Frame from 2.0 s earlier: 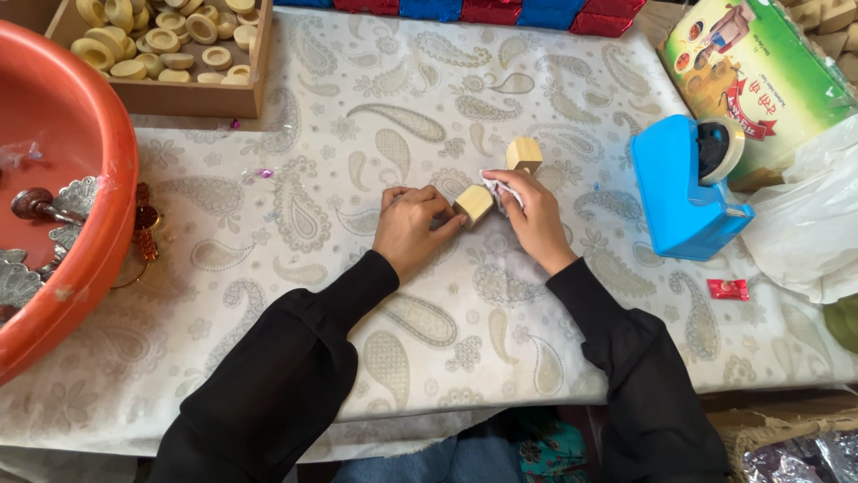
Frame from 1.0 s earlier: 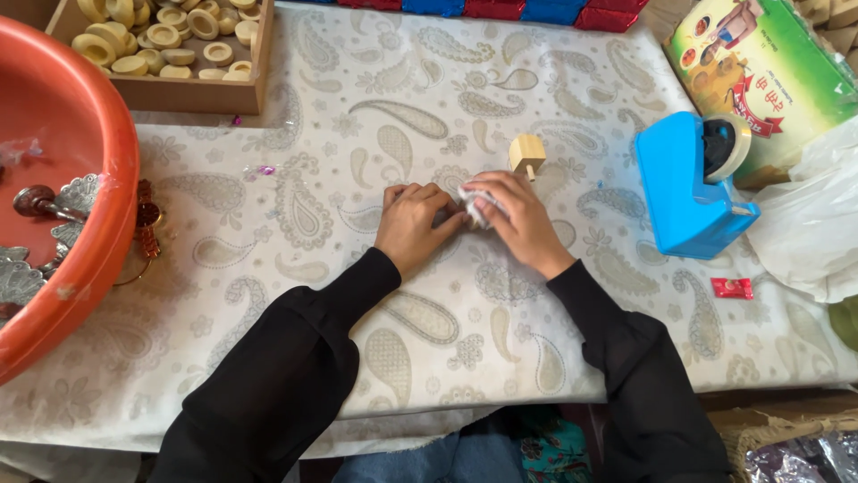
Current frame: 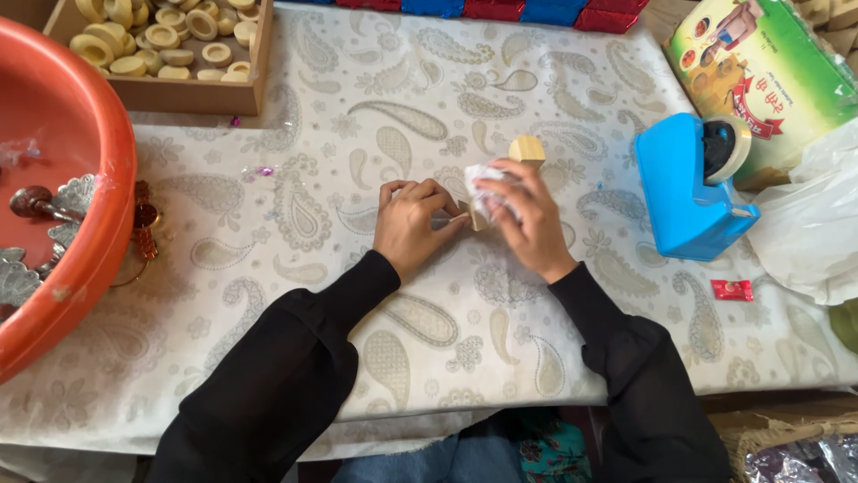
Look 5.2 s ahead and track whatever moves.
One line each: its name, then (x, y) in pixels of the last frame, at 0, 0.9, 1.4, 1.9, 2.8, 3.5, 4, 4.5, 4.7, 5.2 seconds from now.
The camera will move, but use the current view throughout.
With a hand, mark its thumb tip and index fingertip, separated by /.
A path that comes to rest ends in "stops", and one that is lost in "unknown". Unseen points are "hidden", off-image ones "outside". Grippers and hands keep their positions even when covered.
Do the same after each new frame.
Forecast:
small crumpled white cloth: (485, 185) (484, 195) (468, 202) (499, 186) (478, 206) (484, 199) (492, 192) (504, 183) (471, 204) (506, 186)
right hand: (488, 202)/(476, 187) (493, 196)/(473, 179) (479, 211)/(467, 197) (500, 189)/(489, 168) (480, 201)/(466, 188) (485, 192)/(472, 184) (494, 196)/(497, 176) (505, 180)/(504, 167) (477, 208)/(476, 192) (507, 182)/(499, 173)

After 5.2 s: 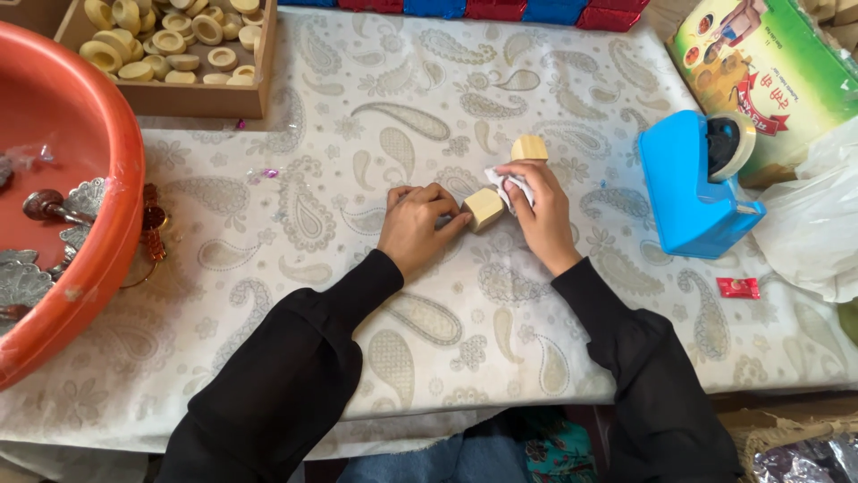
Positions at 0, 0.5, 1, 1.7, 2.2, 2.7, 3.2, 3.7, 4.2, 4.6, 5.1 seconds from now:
small crumpled white cloth: (509, 186) (487, 196) (483, 203) (485, 201) (485, 203) (509, 186) (500, 187) (485, 201) (472, 209) (498, 193) (483, 202)
right hand: (510, 183)/(502, 174) (483, 198)/(474, 186) (482, 202)/(473, 187) (481, 203)/(473, 183) (481, 209)/(477, 185) (502, 190)/(491, 175) (505, 185)/(495, 175) (486, 197)/(473, 184) (474, 214)/(466, 187) (502, 187)/(487, 175) (482, 200)/(471, 184)

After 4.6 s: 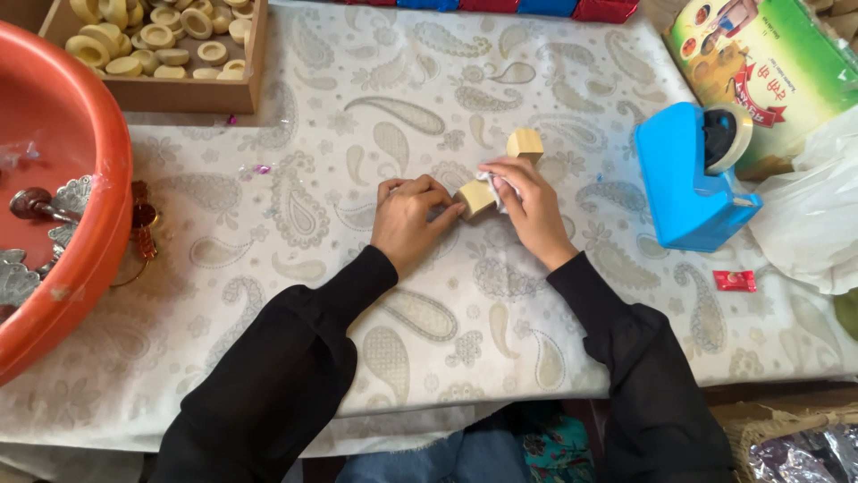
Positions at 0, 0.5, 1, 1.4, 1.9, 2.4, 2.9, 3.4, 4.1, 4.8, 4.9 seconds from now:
small crumpled white cloth: (496, 185) (481, 194) (471, 203) (502, 179) (482, 199) (473, 198) (506, 178) (495, 181) (495, 181) (500, 177) (498, 173)
right hand: (499, 178)/(484, 167) (479, 192)/(468, 176) (470, 206)/(464, 181) (500, 177)/(495, 162) (484, 192)/(471, 172) (473, 204)/(471, 182) (501, 187)/(505, 174) (500, 182)/(491, 170) (501, 181)/(487, 166) (505, 177)/(493, 166) (506, 174)/(495, 162)

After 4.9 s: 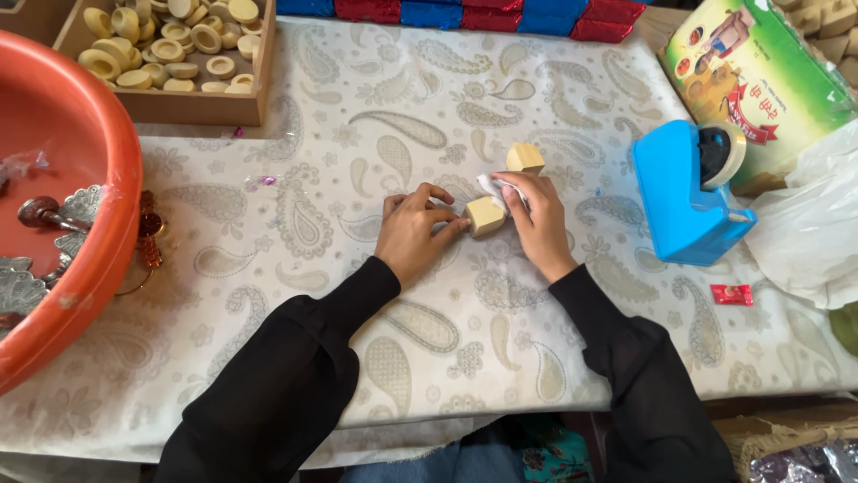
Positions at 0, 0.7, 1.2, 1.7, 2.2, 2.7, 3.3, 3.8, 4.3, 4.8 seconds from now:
small crumpled white cloth: (499, 188) (506, 189) (496, 194) (493, 194) (478, 210) (479, 216) (502, 213) (482, 220) (493, 207) (509, 189)
right hand: (507, 189)/(496, 177) (508, 192)/(503, 177) (502, 195)/(495, 186) (502, 194)/(493, 186) (484, 205)/(471, 195) (469, 232)/(470, 192) (474, 221)/(500, 216) (474, 217)/(468, 207) (493, 216)/(493, 197) (508, 190)/(512, 176)

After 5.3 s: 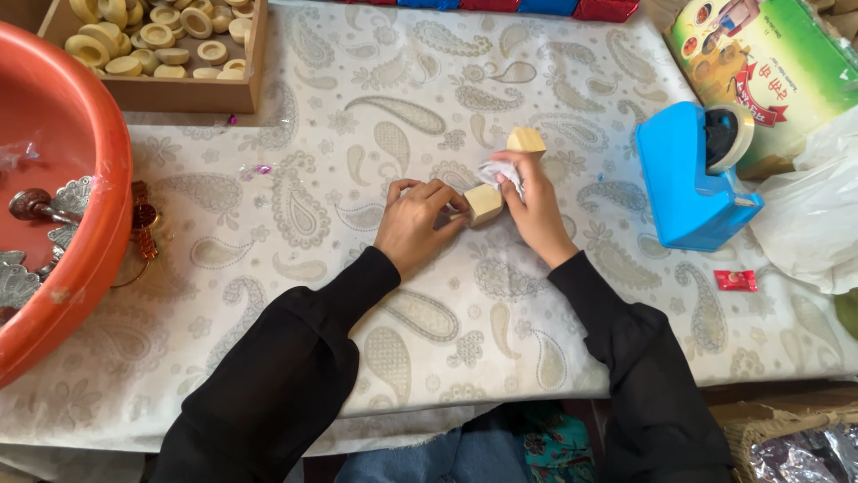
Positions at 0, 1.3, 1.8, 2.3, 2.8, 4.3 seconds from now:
wooden dreidel spinning top: (483, 203) (483, 203) (477, 204) (475, 204) hidden (457, 189)
small crumpled white cloth: (500, 174) (513, 184) (489, 189) (480, 185) (471, 207) (507, 200)
left hand: (463, 221)/(457, 213) (463, 216)/(452, 214) (460, 211)/(448, 215) (459, 215)/(450, 211) (455, 212)/(448, 211) (465, 216)/(454, 176)
right hand: (500, 178)/(502, 162) (514, 188)/(506, 173) (498, 192)/(489, 179) (491, 195)/(477, 178) (484, 202)/(469, 188) (508, 188)/(498, 182)

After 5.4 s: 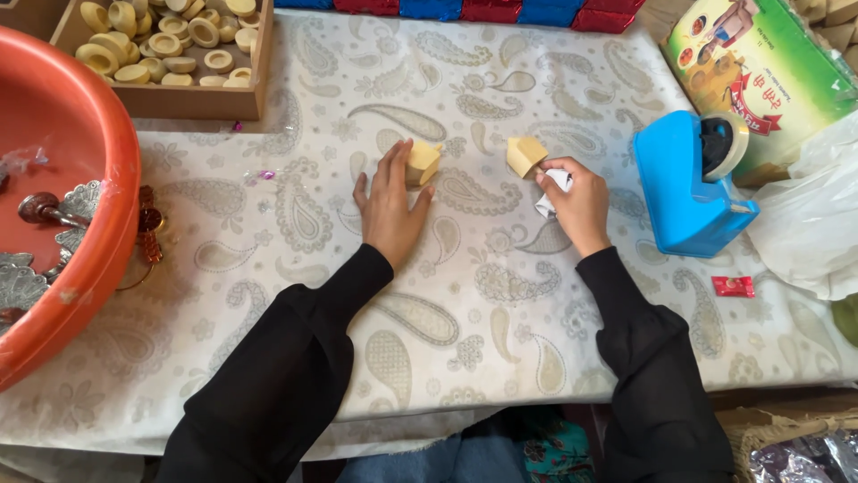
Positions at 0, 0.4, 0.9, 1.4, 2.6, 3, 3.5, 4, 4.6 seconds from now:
wooden dreidel spinning top: (526, 156) (496, 213) (478, 218) (473, 200) (469, 200) (473, 203) (479, 200) (475, 203) (475, 214)
small crumpled white cloth: (552, 189) (533, 189) (484, 211) (485, 213) (485, 201) (497, 194) (509, 188) (496, 195) (488, 203)
left hand: (427, 190)/(407, 143) (461, 218)/(470, 202) (453, 215)/(457, 202) (461, 227)/(455, 189) (459, 221)/(456, 215) stops
right hand: (539, 175)/(547, 169) (511, 195)/(512, 186) (465, 240)/(466, 191) (483, 230)/(462, 203) (479, 210)/(472, 179) (493, 201)/(492, 180) (504, 188)/(497, 169) (495, 195)/(485, 174) (484, 203)/(473, 187)

